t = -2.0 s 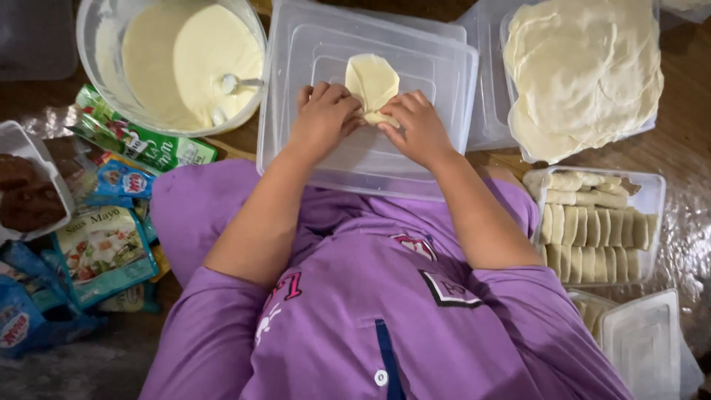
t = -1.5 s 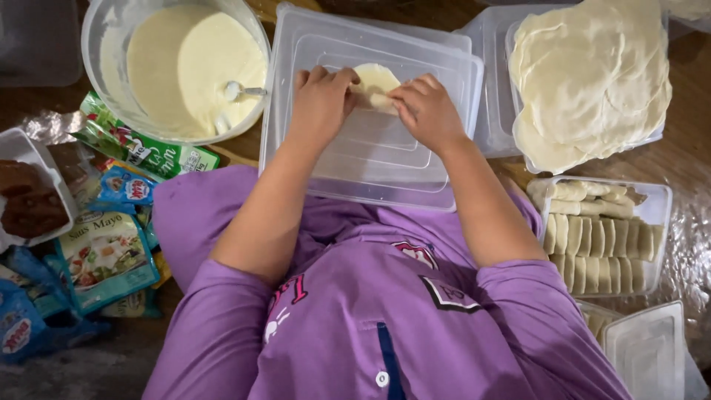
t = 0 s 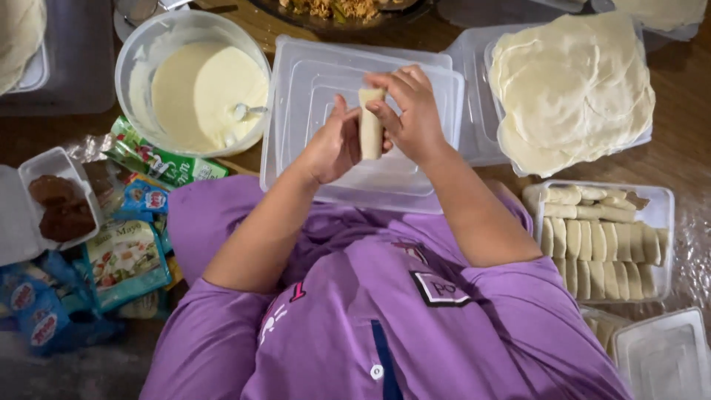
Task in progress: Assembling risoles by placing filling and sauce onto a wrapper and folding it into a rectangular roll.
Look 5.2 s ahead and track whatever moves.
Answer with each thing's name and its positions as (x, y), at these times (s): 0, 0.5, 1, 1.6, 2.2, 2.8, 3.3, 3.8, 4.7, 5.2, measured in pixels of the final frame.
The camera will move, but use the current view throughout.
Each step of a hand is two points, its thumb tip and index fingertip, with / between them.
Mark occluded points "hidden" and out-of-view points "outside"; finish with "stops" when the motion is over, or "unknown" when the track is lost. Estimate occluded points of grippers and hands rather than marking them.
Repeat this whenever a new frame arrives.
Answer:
rolled risole: (371, 123) (434, 186) (650, 250) hidden hidden hidden hidden hidden hidden hidden
round flat wrapper: hidden hidden hidden hidden hidden hidden (562, 90) (584, 137) (422, 213) (372, 110)
left hand: (337, 96)/(387, 110) (384, 161)/(455, 174) (267, 177)/(298, 166) (249, 179)/(275, 170) (231, 165)/(266, 159) (222, 163)/(263, 161) (220, 167)/(261, 164) (283, 178)/(299, 169) (408, 227)/(406, 221) (371, 158)/(371, 156)
right hand: (372, 105)/(370, 78) (433, 210)/(430, 177) (644, 245)/(649, 240) (603, 228)/(593, 207) (538, 89)/(525, 79) (523, 101)/(515, 90) (557, 122)/(554, 113) (607, 158)/(609, 156) (467, 226)/(462, 214) (428, 165)/(426, 161)

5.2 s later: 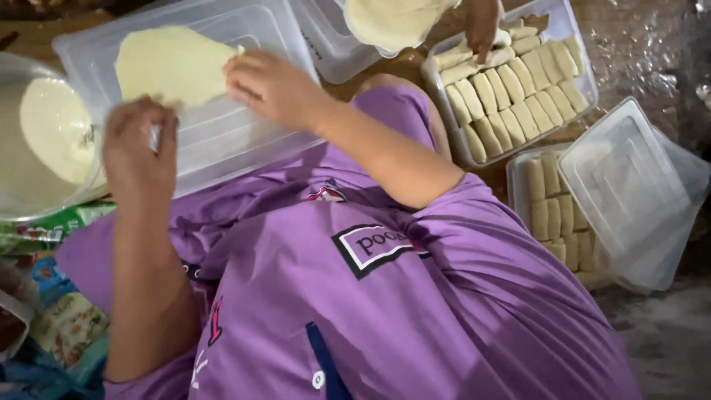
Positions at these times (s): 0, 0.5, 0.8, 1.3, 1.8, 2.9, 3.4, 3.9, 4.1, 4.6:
round flat wrapper: (176, 67) (216, 116) stops
left hand: (176, 117)/(171, 116) (208, 178)/(204, 163) (160, 162)/(162, 155) (111, 169)/(107, 169) (102, 167)/(92, 163) (6, 94)/outside (18, 96)/(7, 87) (24, 93)/(13, 84) (24, 93)/(14, 85) (17, 92)/(16, 87)
right hand: (233, 94)/(235, 91) (294, 130)/(290, 125) (334, 91)/(327, 81) (464, 125)/(465, 115) (467, 83)/(470, 74) outside outside outside outside outside

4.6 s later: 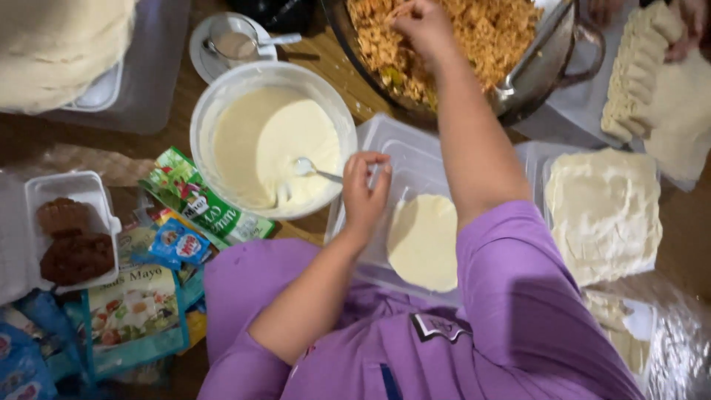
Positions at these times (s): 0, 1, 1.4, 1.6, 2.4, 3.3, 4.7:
portion of orange shredded filling: (397, 16) (439, 253) (436, 264) (438, 259) (432, 254) hidden (441, 254)
metal spoon: (317, 172) (317, 172) (317, 172) (317, 172) (317, 172) hidden (285, 184)
left hand: (385, 168)/(385, 163) (420, 258)/(420, 250) (423, 261)/(414, 249) (412, 256)/(407, 246) (418, 246)/(411, 240) (76, 192)/(54, 199) (72, 196)/(34, 200)
right hand: (394, 25)/(398, 21) (451, 267)/(439, 244) (433, 275)/(435, 254) (440, 274)/(444, 247) (437, 268)/(440, 247) (303, 177)/(313, 168) (315, 188)/(307, 196)

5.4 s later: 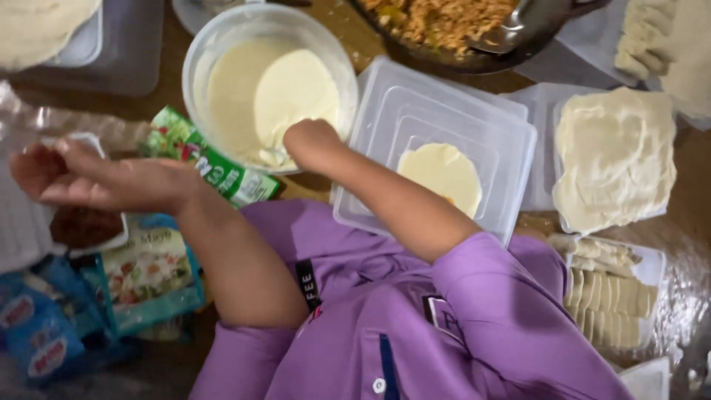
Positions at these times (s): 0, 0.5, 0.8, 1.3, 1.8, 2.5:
metal spoon: (277, 153) (267, 152) (277, 155) (480, 220) (471, 173) (311, 142)
left hand: (60, 155)/(23, 164) (53, 169)/(13, 173) (65, 155)/(20, 167) unknown
right hand: (314, 152)/(311, 159) (288, 148)/(284, 156) (308, 165)/(302, 162) (498, 236)/(496, 228) (488, 198)/(485, 188) (330, 150)/(330, 149)

